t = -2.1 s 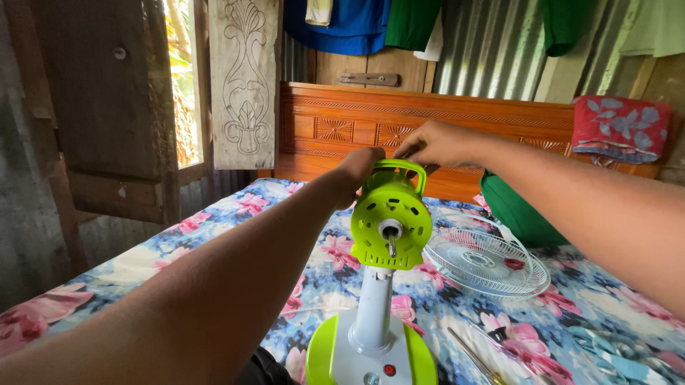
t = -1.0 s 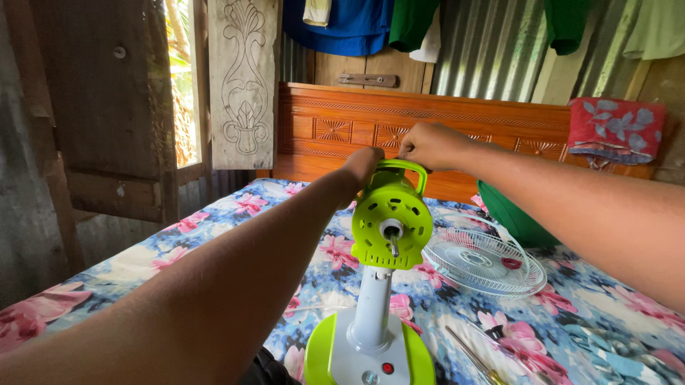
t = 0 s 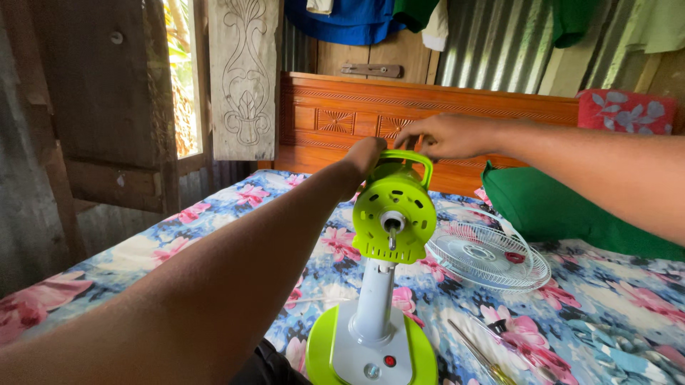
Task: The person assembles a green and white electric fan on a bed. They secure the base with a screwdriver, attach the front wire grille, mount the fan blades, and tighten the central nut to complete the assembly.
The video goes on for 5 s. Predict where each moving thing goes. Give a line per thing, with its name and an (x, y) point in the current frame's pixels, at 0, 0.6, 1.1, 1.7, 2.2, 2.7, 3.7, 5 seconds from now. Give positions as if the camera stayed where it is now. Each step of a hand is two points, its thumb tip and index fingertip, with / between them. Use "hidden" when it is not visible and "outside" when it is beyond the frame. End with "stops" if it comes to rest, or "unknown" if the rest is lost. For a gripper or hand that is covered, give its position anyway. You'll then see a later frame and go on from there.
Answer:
left hand: (387, 143)/(393, 158) (387, 141)/(397, 151) (388, 142)/(400, 153) (384, 142)/(394, 147) (389, 140)/(396, 151) (388, 141)/(397, 150) (380, 144)/(388, 155) (371, 200)/(347, 191)
right hand: (422, 155)/(403, 150) (410, 153)/(416, 155) (429, 168)/(420, 163) (425, 168)/(428, 167) (420, 164)/(417, 159) (429, 165)/(416, 161) (410, 159)/(401, 154) (429, 171)/(397, 179)

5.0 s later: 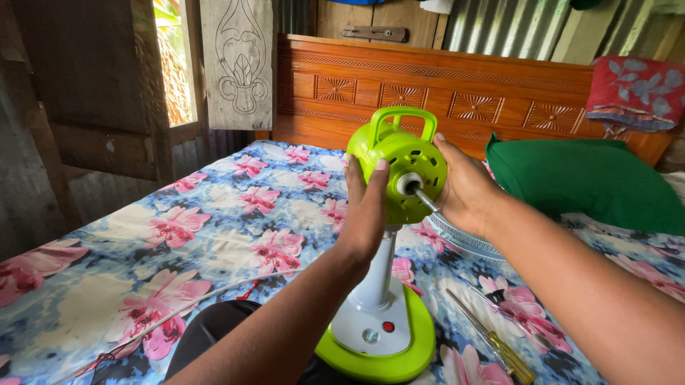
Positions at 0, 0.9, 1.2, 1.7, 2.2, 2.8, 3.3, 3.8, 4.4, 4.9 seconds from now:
round white wire grille: (471, 242) (471, 242) (471, 242) (471, 242) (491, 231) (506, 199) (486, 286) (486, 289) (505, 283) (529, 246)
dark red plastic lock nut: (514, 229) (514, 229) (514, 229) (514, 229) (514, 229) (554, 207) (545, 348) (544, 349) hidden hidden
left hand: (380, 162)/(354, 156) (347, 168)/(365, 169) (371, 244)/(359, 228) (387, 287)/(363, 247) (390, 276)/(365, 237) (378, 289)/(360, 262) (411, 290)/(411, 293) (418, 306)/(416, 292) (412, 312)/(409, 283) (405, 282)/(403, 261)
right hand: (440, 135)/(406, 145) (453, 149)/(425, 161) (447, 251)/(451, 251) (499, 275)/(493, 280) (509, 258)/(503, 266) (540, 266)/(529, 258) (556, 379)/(543, 373) (551, 359)/(564, 325) (631, 336)/(632, 330) (664, 287)/(681, 290)

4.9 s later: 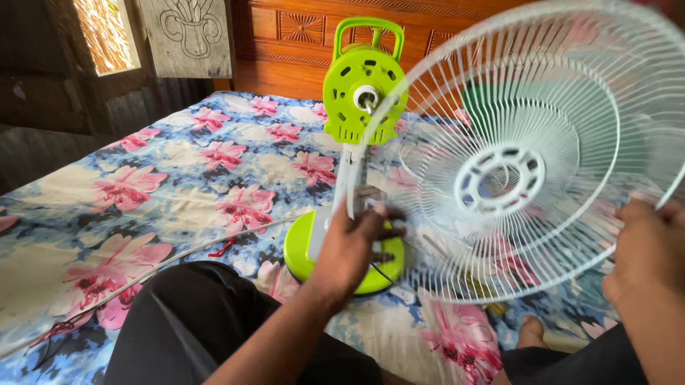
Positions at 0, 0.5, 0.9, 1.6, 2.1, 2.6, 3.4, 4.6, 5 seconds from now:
round white wire grille: (505, 173) (371, 109) (368, 100) (374, 91) (377, 85) (369, 84) (364, 77) stops
dark red plastic lock nut: hidden (546, 96) (528, 79) (526, 67) (422, 104) (368, 84) (353, 83) (365, 93) (360, 86)
left hand: (380, 215)/(378, 195) (274, 169)/(277, 164) (281, 158)/(282, 152) (293, 145)/(296, 147) (294, 141)/(295, 140) (293, 142)/(296, 145) (293, 144)/(297, 147) (287, 140)/(290, 141) (287, 141)/(290, 141)
right hand: (626, 208)/(641, 209) (513, 99)/(521, 87) (499, 85)/(507, 72) (503, 68)/(515, 60) (412, 105)/(443, 82) (365, 103)/(386, 62) (348, 95)/(378, 64) (381, 62)/(389, 90) (373, 69)/(379, 73)

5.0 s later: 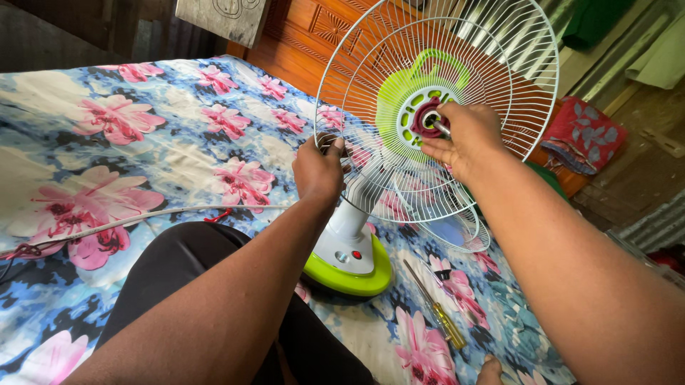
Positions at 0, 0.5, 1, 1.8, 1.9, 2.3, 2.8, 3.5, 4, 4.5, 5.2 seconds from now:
right hand: (440, 109)/(440, 113) (445, 116)/(448, 114) (418, 122)/(457, 100) (431, 108)/(450, 119) (441, 104)/(446, 118) (451, 106)/(438, 126) (451, 112)/(439, 128) (461, 105)/(444, 114) (455, 101)/(451, 115) (423, 121)/(449, 104) (417, 131)/(444, 104)

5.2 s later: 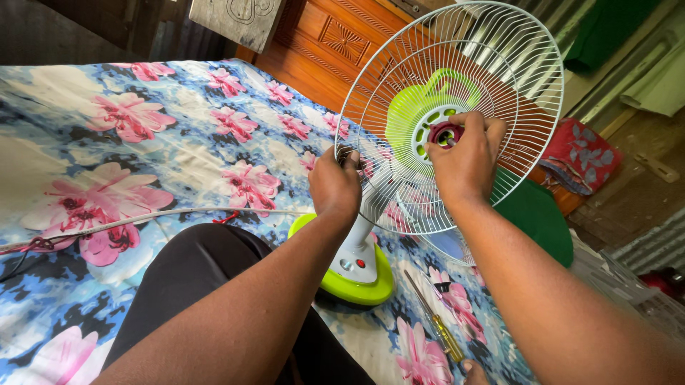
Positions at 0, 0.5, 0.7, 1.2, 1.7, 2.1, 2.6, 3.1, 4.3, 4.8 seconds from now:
right hand: (426, 147)/(455, 122) (445, 117)/(445, 135) (456, 123)/(441, 140) (440, 123)/(460, 134) (457, 123)/(445, 144) (434, 120)/(442, 135) (443, 126)/(449, 139) (452, 120)/(433, 144) (451, 112)/(456, 148) (456, 142)/(425, 149)

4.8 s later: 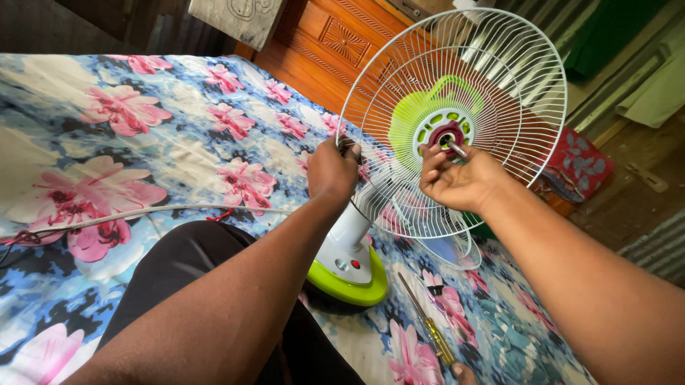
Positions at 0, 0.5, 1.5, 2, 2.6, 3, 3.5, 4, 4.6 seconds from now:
right hand: (456, 146)/(424, 153) (451, 122)/(449, 162) (451, 151)/(436, 165) (453, 126)/(432, 157) (441, 126)/(450, 159) (456, 134)/(430, 156) (449, 129)/(431, 160) (458, 147)/(422, 150) (455, 133)/(449, 168)

